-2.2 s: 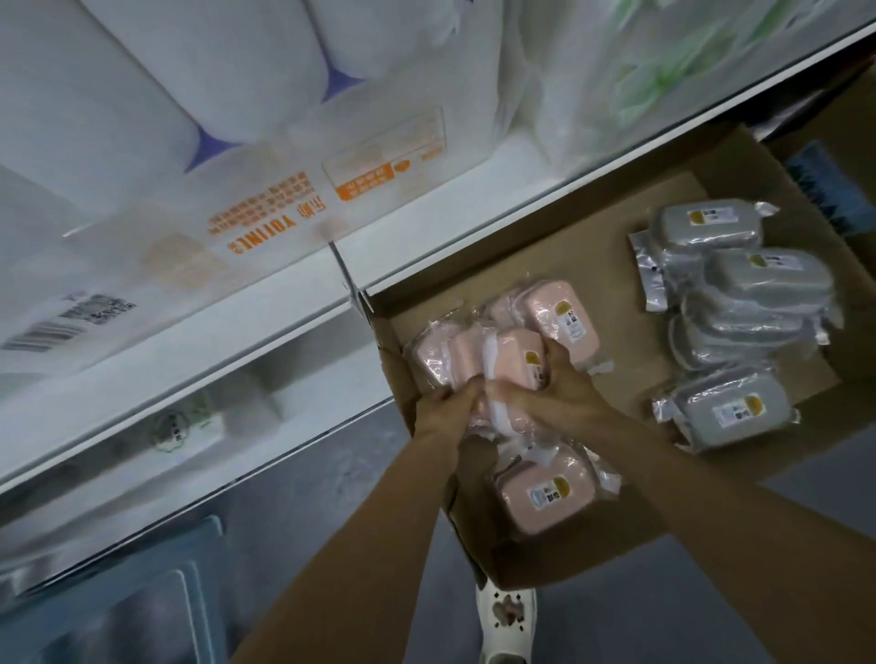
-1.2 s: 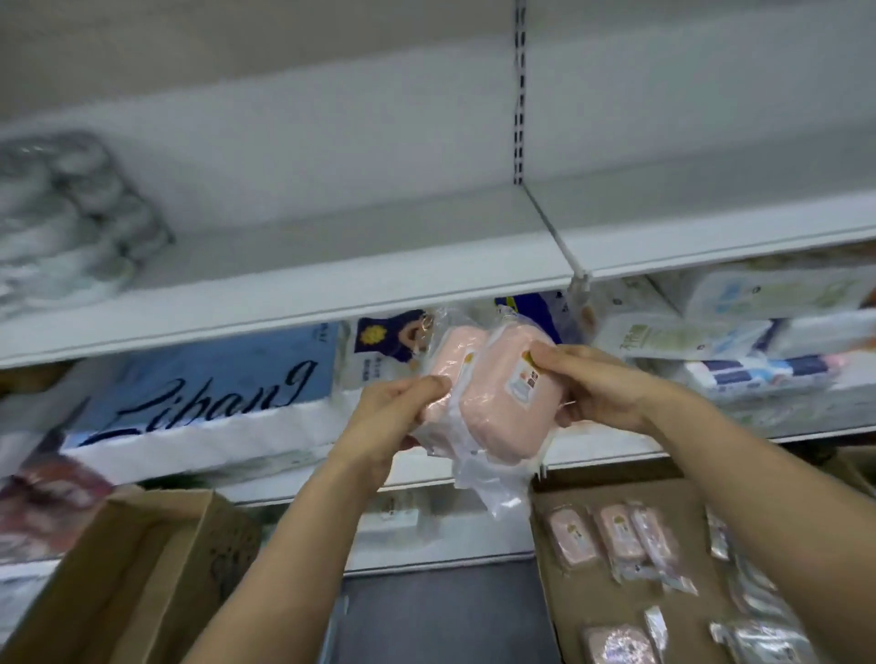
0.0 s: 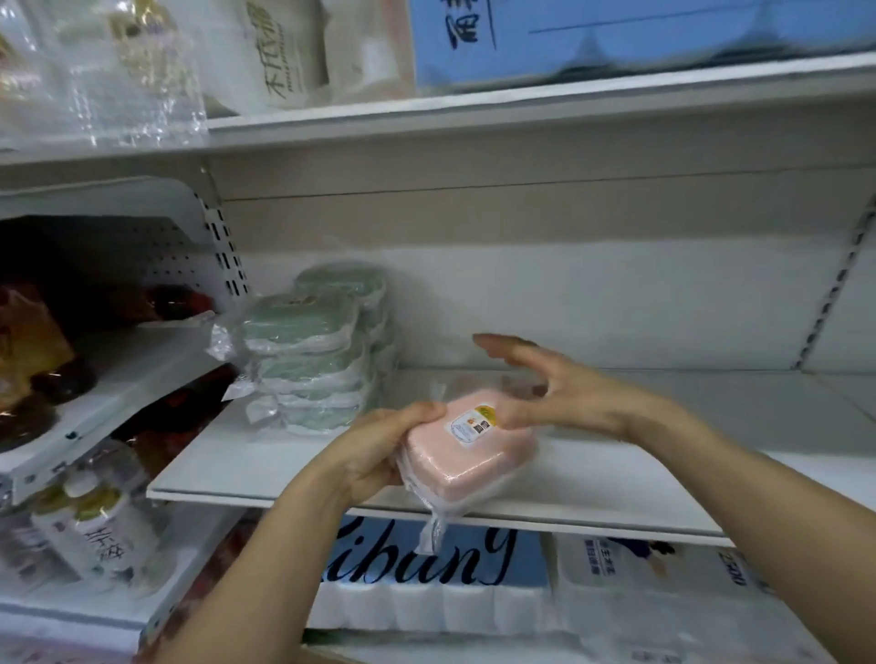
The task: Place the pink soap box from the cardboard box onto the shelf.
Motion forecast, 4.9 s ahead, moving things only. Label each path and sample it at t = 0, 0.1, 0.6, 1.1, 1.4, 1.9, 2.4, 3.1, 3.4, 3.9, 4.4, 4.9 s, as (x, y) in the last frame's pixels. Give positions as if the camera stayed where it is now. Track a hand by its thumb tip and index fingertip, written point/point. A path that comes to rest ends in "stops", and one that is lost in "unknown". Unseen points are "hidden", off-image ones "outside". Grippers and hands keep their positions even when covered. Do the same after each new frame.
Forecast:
pink soap box: (468, 446) (478, 437) (493, 373) (465, 351) (448, 339) stops
pink soap box: hidden hidden (491, 414) (474, 387) (465, 376) (444, 374) stops
left hand: (454, 410)/(454, 427) (465, 393)/(473, 409) (448, 398)/(433, 387) (430, 390)/(441, 356) (447, 380)/(444, 325) (600, 444)/(577, 385) outside outside outside outside outside outside/(816, 574)
right hand: (487, 415)/(471, 342) (513, 490)/(459, 385) (505, 409)/(491, 343) (481, 376)/(480, 340) (476, 373)/(471, 325) (667, 452)/(658, 401) outside outside outside outside outside outside

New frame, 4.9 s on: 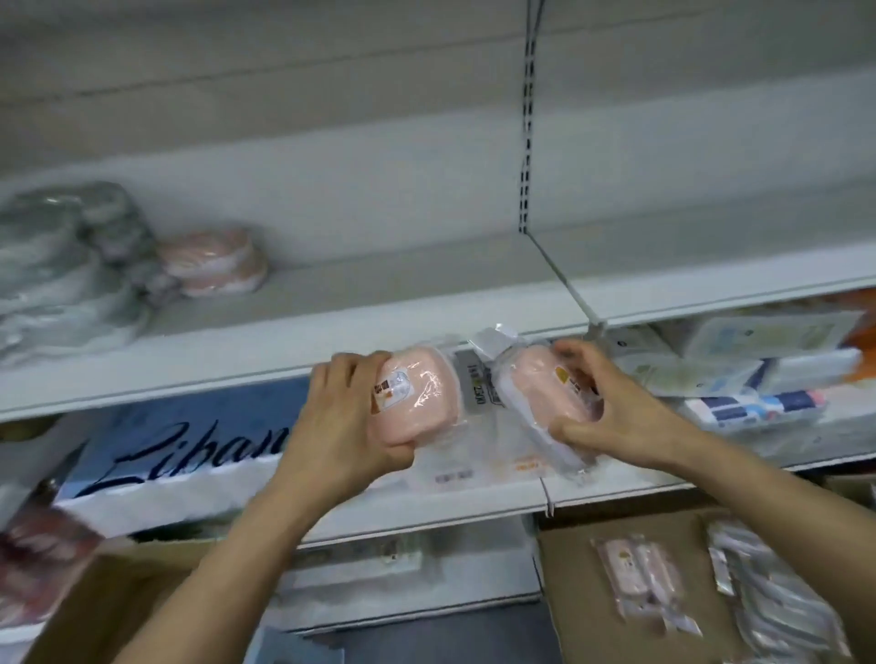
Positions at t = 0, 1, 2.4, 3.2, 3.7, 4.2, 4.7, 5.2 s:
pink soap box: (413, 396) (170, 312) (196, 317) stops
pink soap box: (547, 392) (148, 250) (184, 282) stops
pink soap box: (624, 568) (624, 568) (624, 568) (624, 568) (624, 568) (622, 562) (657, 605) (689, 518)
pink soap box: (658, 571) (658, 571) (658, 571) (658, 571) (658, 571) (657, 567) (678, 580) (736, 511)
left hand: (409, 446)/(392, 351) (172, 345)/(167, 335) (135, 289)/(130, 256) (617, 454)/(614, 412) (654, 582)/(655, 585) (629, 561)/(612, 568) (651, 573)/(643, 570) (687, 505)/(674, 498)
right hand: (547, 433)/(551, 348) (161, 273)/(156, 224) (228, 239)/(209, 230) (701, 425)/(699, 388) (739, 595)/(733, 580) (667, 550)/(680, 564) (688, 554)/(680, 571) (761, 495)/(732, 496)

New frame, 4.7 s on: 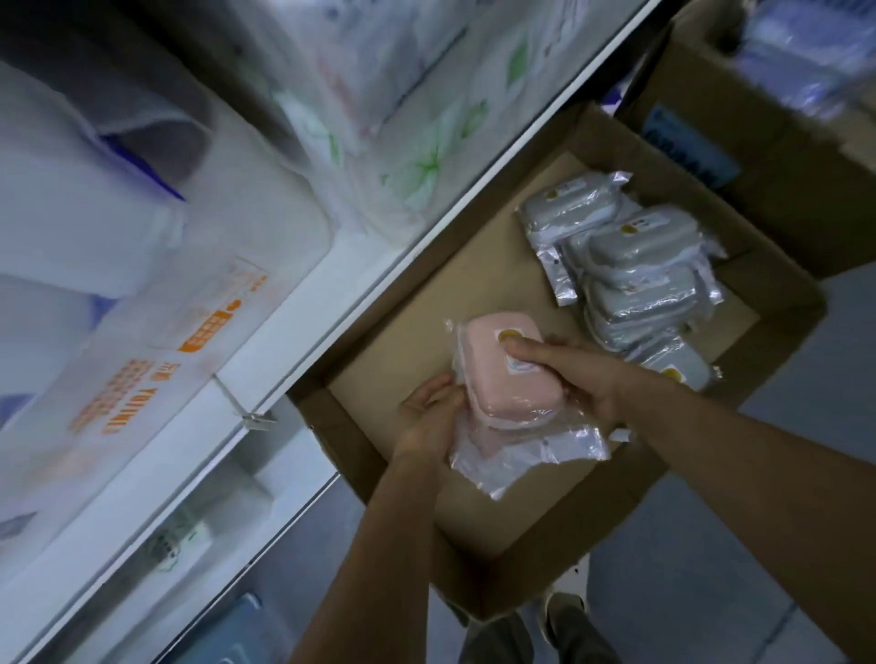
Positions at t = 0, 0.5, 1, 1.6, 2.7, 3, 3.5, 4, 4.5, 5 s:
pink soap box: (493, 424) (418, 418) hidden hidden hidden hidden hidden hidden hidden hidden
pink soap box: (509, 367) (537, 321) hidden hidden hidden hidden hidden hidden hidden hidden
left hand: (469, 389)/(462, 379) (381, 416)/(377, 358) unknown
right hand: (501, 349)/(506, 357) (589, 286)/(502, 289) unknown

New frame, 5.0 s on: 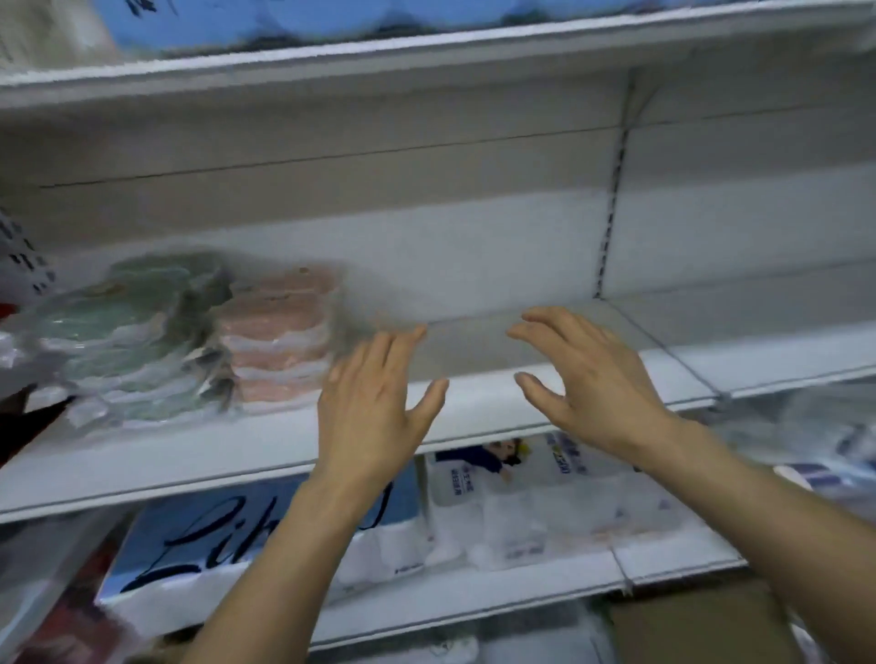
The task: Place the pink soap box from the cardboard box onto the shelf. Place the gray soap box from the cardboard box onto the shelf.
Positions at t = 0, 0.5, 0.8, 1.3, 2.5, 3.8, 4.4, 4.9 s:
gray soap box: outside outside outside outside outside (732, 335) (435, 341) (435, 341)
gray soap box: outside outside outside outside outside (741, 403) (437, 351) (475, 305)
left hand: (440, 377)/(418, 334) outside/(867, 537) outside outside outside (760, 399)/(651, 401) (459, 343)/(408, 367) (472, 323)/(446, 325)
right hand: (524, 379)/(514, 335) outside outside outside outside (830, 303)/(807, 320) (491, 311)/(497, 304) (469, 291)/(468, 293)

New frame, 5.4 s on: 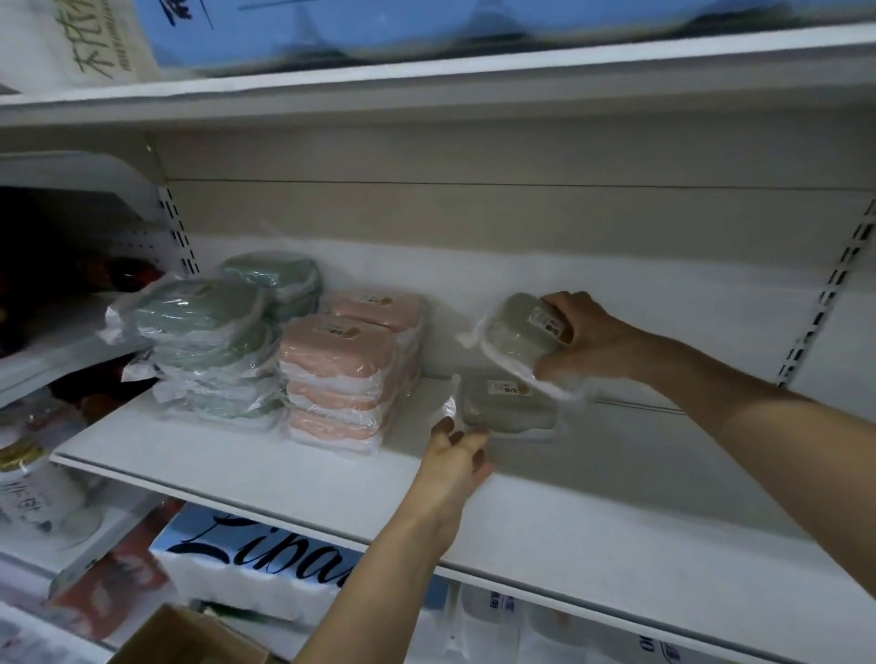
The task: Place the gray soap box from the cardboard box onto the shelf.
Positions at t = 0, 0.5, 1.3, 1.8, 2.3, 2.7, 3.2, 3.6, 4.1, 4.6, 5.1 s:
gray soap box: (509, 407) (509, 407) (473, 394) (485, 394) stops
gray soap box: (531, 342) (497, 371) (475, 358) stops
left hand: (492, 432)/(479, 415) (473, 413)/(466, 389) (478, 405)/(455, 379) (764, 575)/(703, 489) outside outside outside outside outside outside outside
right hand: (535, 376)/(535, 311) (495, 389)/(500, 348) (492, 397)/(491, 332) (846, 601)/(824, 535) outside outside unknown

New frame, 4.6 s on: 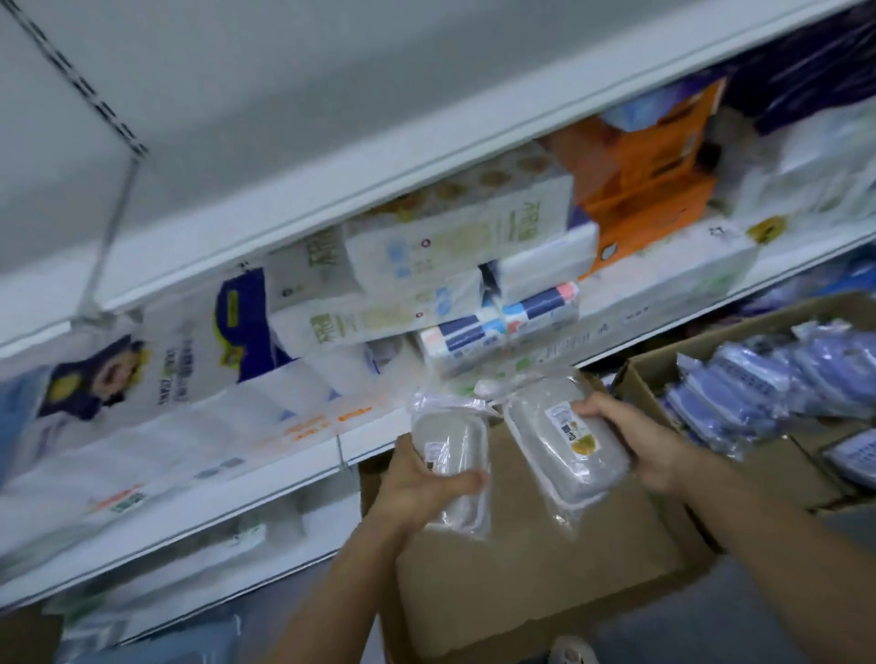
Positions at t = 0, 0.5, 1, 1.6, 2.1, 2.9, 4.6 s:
gray soap box: (450, 463) (168, 453) outside outside outside outside hidden
gray soap box: (567, 441) (261, 345) outside outside outside outside hidden
left hand: (484, 481)/(443, 449) (215, 478)/(188, 413) outside outside outside outside (546, 425)/(540, 436)
right hand: (567, 410)/(556, 419) (315, 274)/(304, 296) outside outside outside outside (615, 469)/(619, 476)

